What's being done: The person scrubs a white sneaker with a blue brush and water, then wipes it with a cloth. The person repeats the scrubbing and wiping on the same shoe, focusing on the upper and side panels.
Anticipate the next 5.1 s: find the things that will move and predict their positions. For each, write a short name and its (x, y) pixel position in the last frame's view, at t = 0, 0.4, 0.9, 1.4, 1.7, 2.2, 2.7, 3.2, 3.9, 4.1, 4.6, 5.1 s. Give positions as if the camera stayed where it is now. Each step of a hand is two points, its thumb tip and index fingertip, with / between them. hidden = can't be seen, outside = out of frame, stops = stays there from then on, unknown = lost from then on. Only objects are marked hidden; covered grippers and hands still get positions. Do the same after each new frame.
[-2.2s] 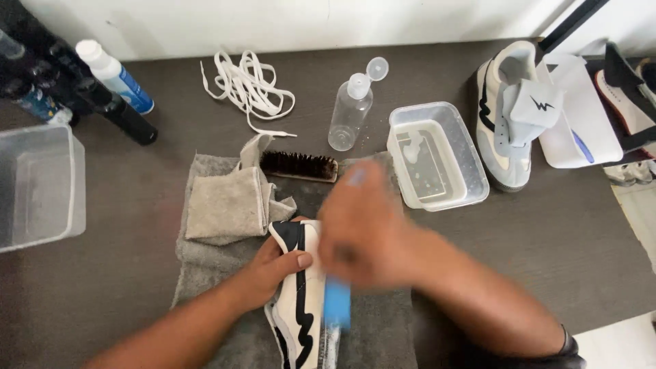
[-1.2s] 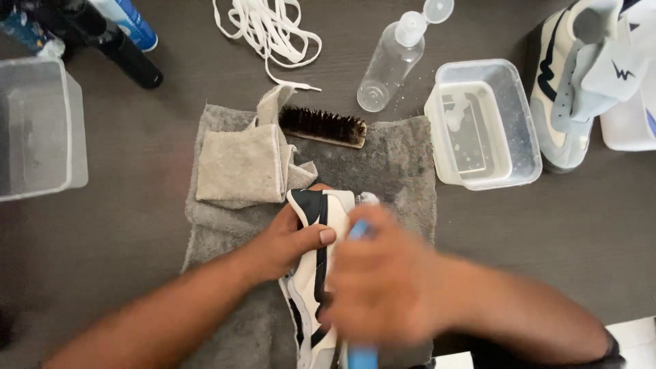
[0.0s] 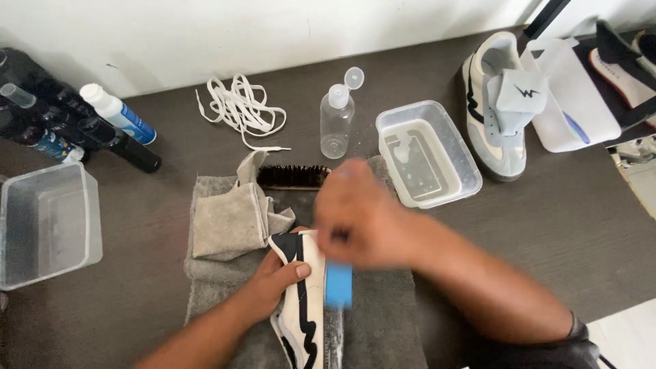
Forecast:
white sneaker with black stripe: (305, 313) (308, 315) (295, 317) (297, 317) (297, 318) (302, 316) (285, 318) (303, 317) (301, 319) (310, 316) (307, 315) (292, 317)
blue brush with red handle: (339, 269) (337, 263) (327, 337) (327, 342) (319, 328) (332, 296) (303, 310) (319, 263) (317, 323) (324, 247) (331, 286) (321, 344)
left hand: (307, 266)/(313, 236) (309, 265)/(319, 247) (307, 262)/(315, 243) (307, 263)/(313, 246) (306, 266)/(312, 248) (305, 262)/(314, 237) (305, 264)/(311, 241) (306, 262)/(313, 250) (308, 263)/(314, 234) (309, 263)/(318, 243) (308, 262)/(315, 244) (306, 263)/(313, 246)
right hand: (315, 224)/(341, 234) (314, 234)/(334, 246) (291, 306)/(318, 305) (323, 286)/(341, 300) (305, 273)/(333, 278) (326, 271)/(343, 258) (287, 335)/(322, 330) (303, 222)/(329, 236) (290, 266)/(313, 283) (310, 213)/(333, 232) (300, 246)/(327, 258) (299, 284)/(321, 293)

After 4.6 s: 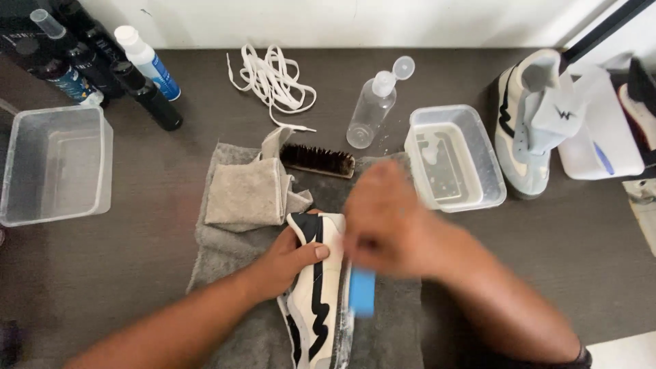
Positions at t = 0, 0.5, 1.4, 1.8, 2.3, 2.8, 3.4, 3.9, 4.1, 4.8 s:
white sneaker with black stripe: (318, 299) (304, 300) (300, 299) (305, 296) (303, 299) (321, 294) (322, 295) (322, 297) (323, 293) (320, 300)
blue brush with red handle: (363, 275) (351, 331) (343, 334) (351, 324) (341, 333) (361, 289) (397, 253) (430, 192) (421, 192) (378, 209)
left hand: (326, 248)/(333, 230) (325, 248)/(332, 233) (325, 248)/(331, 228) (322, 246)/(327, 222) (323, 248)/(329, 220) (327, 246)/(328, 233) (325, 244)/(335, 237) (327, 244)/(337, 238) (327, 249)/(335, 220) (324, 241)/(328, 244)
right hand: (335, 230)/(362, 246) (333, 268)/(353, 280) (313, 290)/(341, 297) (313, 288)/(343, 292) (320, 282)/(344, 289) (352, 241)/(375, 247) (413, 227)/(426, 225) (456, 200)/(449, 181) (434, 206)/(439, 197) (379, 234)/(380, 220)

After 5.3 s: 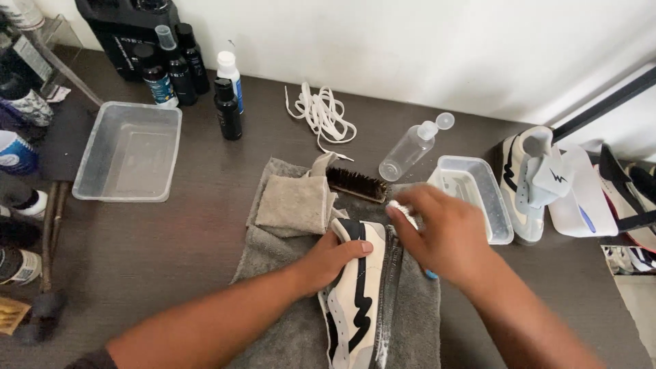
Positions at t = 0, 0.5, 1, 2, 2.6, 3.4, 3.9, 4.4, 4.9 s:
white sneaker with black stripe: (363, 299) (360, 301) (356, 307) (340, 310) (349, 304) (345, 299) (339, 307) (343, 286) (337, 282)
beige cleaning cloth: (296, 201) (286, 204) (347, 135) (378, 273) (430, 207) (370, 337) (379, 267) (372, 362) (357, 336)
left hand: (369, 248)/(377, 243) (365, 238)/(369, 234) (363, 247)/(370, 241) (354, 242)/(362, 242) (356, 241)/(365, 241) (354, 239)/(365, 239) (352, 237)/(364, 234) (354, 236)/(367, 235) (350, 237)/(358, 230)
right hand: (391, 211)/(399, 201) (303, 204)/(298, 180) (373, 159)/(371, 119) (383, 337)/(372, 312) (480, 231)/(466, 192) outside (407, 311)/(378, 301) outside outside

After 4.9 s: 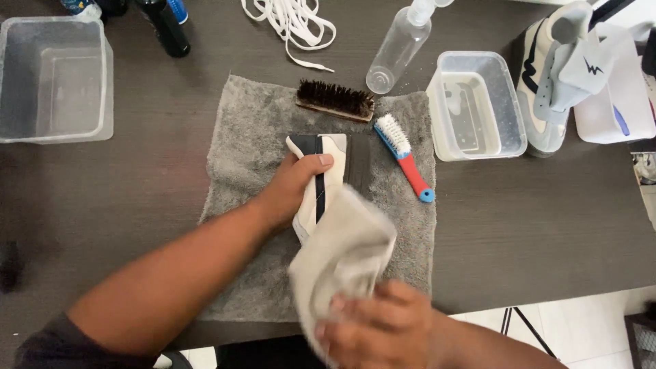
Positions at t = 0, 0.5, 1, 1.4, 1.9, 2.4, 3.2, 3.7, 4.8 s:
white sneaker with black stripe: (318, 213) (331, 239) (319, 220) (328, 238) (317, 240) (330, 238) (325, 229) (331, 238) (335, 231)
beige cleaning cloth: (340, 266) (394, 132) (343, 266) (452, 162) (356, 211) (477, 152) (416, 270) (345, 151) (251, 56)
left hand: (327, 162)/(340, 154) (330, 163)/(345, 166) (329, 163)/(345, 161) (327, 162)/(345, 166) (326, 162)/(339, 160) (327, 161)/(345, 160) (325, 161)/(344, 158) (329, 162)/(342, 161) (331, 159)/(345, 156)
right hand: (341, 336)/(326, 340) (426, 197)/(416, 172) (357, 341)/(341, 339) (509, 201)/(537, 172) (390, 280)/(350, 262) (527, 196)/(548, 168) (503, 270)/(459, 255) (364, 199)/(338, 172) (267, 26)/(231, 1)

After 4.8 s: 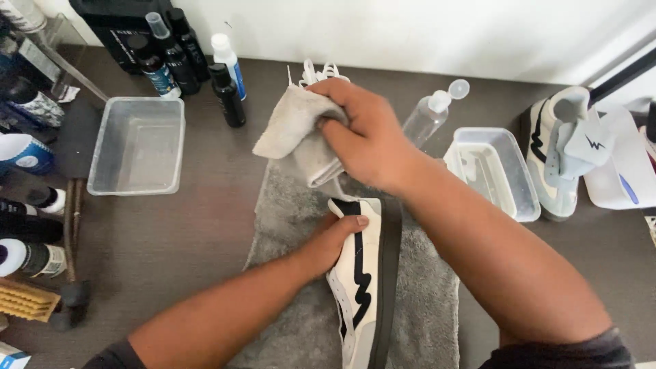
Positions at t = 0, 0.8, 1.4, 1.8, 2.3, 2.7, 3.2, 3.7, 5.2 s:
white sneaker with black stripe: (365, 285) (365, 278) (371, 226) (403, 327) (373, 274) (371, 275) (368, 273) (378, 275) (427, 229)
blue brush with red handle: (447, 230) (447, 230) (447, 230) (447, 230) (447, 230) (431, 213) (542, 193) (537, 178) (522, 188)
beige cleaning cloth: (302, 133) (297, 172) stops
left hand: (364, 219)/(375, 215) (359, 209)/(372, 210) (256, 238)/(305, 180) (356, 244)/(390, 244) (377, 222)/(386, 209) (370, 214)/(386, 229) (355, 213)/(382, 230) (367, 228)/(384, 223) (432, 172)/(431, 166)
right hand: (328, 123)/(303, 105) (437, 312)/(431, 267) (462, 269)/(479, 229) (488, 246)/(476, 230) (445, 209)/(458, 180) (422, 225)/(436, 214) (512, 202)/(530, 187) (522, 193)/(521, 180) (499, 194)/(499, 186)

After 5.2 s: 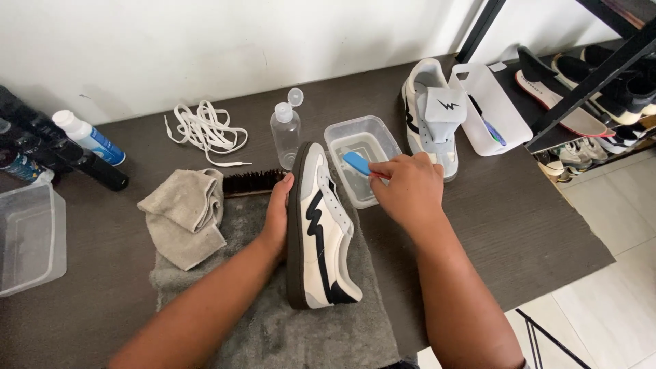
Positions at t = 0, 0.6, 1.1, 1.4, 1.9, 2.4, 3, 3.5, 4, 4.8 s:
white sneaker with black stripe: (320, 231) (294, 292) (284, 297) (284, 293) (282, 287) (280, 285) (284, 295) stops
blue brush with red handle: (368, 170) (365, 158) (356, 148) (356, 145) (357, 138) (357, 139) (347, 150) (341, 149) (330, 153) (346, 150)
left hand: (301, 178)/(311, 170) (283, 216)/(308, 237) (278, 246)/(292, 241) (275, 246)/(292, 243) (270, 244)/(293, 242) stops
right hand: (374, 178)/(374, 170) (383, 165)/(380, 156) (385, 164)/(387, 146) (385, 164)/(390, 146) (388, 166)/(405, 140) (387, 166)/(394, 148) (387, 167)/(398, 145) (384, 166)/(400, 143) (381, 167)/(382, 147) (381, 168)/(397, 143)

